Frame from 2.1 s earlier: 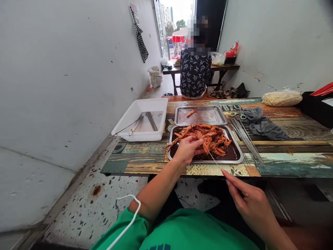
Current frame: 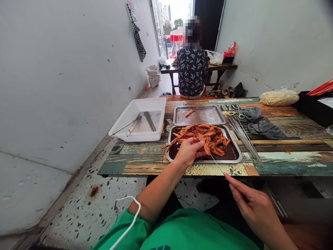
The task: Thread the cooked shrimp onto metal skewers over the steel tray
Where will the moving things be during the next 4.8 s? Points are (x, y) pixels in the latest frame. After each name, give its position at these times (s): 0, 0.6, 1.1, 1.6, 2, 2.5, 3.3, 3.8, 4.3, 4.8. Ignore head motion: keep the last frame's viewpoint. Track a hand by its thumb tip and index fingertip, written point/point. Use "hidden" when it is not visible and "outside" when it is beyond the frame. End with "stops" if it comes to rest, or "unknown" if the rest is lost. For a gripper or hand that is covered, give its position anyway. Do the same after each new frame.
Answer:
left hand: (206, 141)/(203, 142) (209, 143)/(205, 143) (212, 145)/(206, 144) (208, 143)/(207, 142) (211, 142)/(209, 143) (211, 138)/(208, 140) (208, 143)/(208, 143) (209, 143)/(208, 143) (213, 142)/(210, 144) (213, 141)/(210, 144)
right hand: (233, 188)/(223, 174) (234, 189)/(224, 175) (234, 188)/(223, 175) (233, 190)/(222, 177) (235, 186)/(227, 171) (233, 186)/(227, 172) (233, 187)/(225, 173) (232, 185)/(224, 172) (232, 184)/(224, 172) (228, 181)/(220, 174)

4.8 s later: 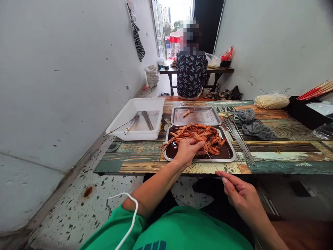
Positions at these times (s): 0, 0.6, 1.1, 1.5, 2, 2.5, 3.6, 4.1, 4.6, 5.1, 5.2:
left hand: (209, 141)/(205, 144) (209, 140)/(206, 143) (210, 139)/(206, 142) (210, 140)/(206, 143) (205, 143)/(206, 144) (207, 144)/(207, 145) (212, 144)/(209, 148) (210, 144)/(208, 147) (213, 144)/(209, 147) stops
right hand: (222, 178)/(215, 172) (221, 176)/(213, 171) (221, 172)/(213, 167) (228, 175)/(219, 168) (226, 178)/(218, 170) (225, 176)/(217, 169) (226, 179)/(218, 173) (227, 179)/(219, 174) (225, 173)/(214, 173) (221, 177)/(214, 169) (220, 177)/(213, 170)

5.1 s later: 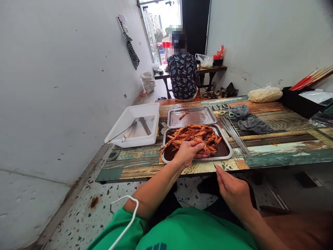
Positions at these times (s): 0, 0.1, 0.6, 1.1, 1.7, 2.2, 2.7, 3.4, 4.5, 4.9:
thin metal skewer: (214, 165) (214, 165) (215, 165) (213, 166) (212, 165) (216, 172) (215, 170) (216, 169) (219, 173) (217, 170)
left hand: (208, 143)/(206, 147) (208, 145)/(206, 149) (203, 140)/(204, 144) (203, 143)/(204, 144) (200, 141)/(202, 140) (201, 139)/(201, 140) (201, 139)/(202, 140) (202, 138)/(202, 139) stops
right hand: (219, 175)/(212, 167) (218, 174)/(211, 168) (217, 172)/(212, 168) (216, 172)/(210, 171) (214, 175)/(209, 170) (219, 183)/(213, 176) (218, 178)/(211, 175) (219, 177)/(213, 176) (224, 182)/(216, 181) (221, 179)/(214, 177)

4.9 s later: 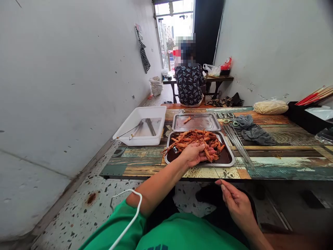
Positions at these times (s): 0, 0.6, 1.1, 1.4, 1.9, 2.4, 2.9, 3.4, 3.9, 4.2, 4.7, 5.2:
thin metal skewer: (218, 177) (219, 176) (218, 175) (218, 175) (217, 171) (218, 171) (217, 171) (216, 172) (216, 169) (218, 177) (226, 168) (223, 134)
orange cooked shrimp: (207, 153) (207, 152) (208, 152) (208, 152) (207, 152) (209, 152) (209, 152) (208, 152) (209, 152) (204, 149) (209, 134) (208, 119)
left hand: (205, 145)/(207, 146) (205, 144)/(207, 146) (205, 144)/(207, 145) (206, 144)/(207, 145) (207, 144)/(207, 145) (208, 143)/(210, 144) (206, 141)/(208, 145) (206, 142)/(208, 145) (208, 143)/(209, 147) (201, 139)/(204, 141) (209, 145)/(210, 145) (207, 148)/(208, 147)
right hand: (221, 186)/(214, 184) (222, 183)/(215, 183) (221, 183)/(213, 183) (218, 184)/(213, 181) (217, 176)/(210, 176) (219, 177)/(212, 176) (220, 183)/(215, 176) (218, 178)/(213, 179) (216, 176)/(210, 174) (221, 188)/(217, 182) (231, 183)/(227, 179) (227, 140)/(225, 143)

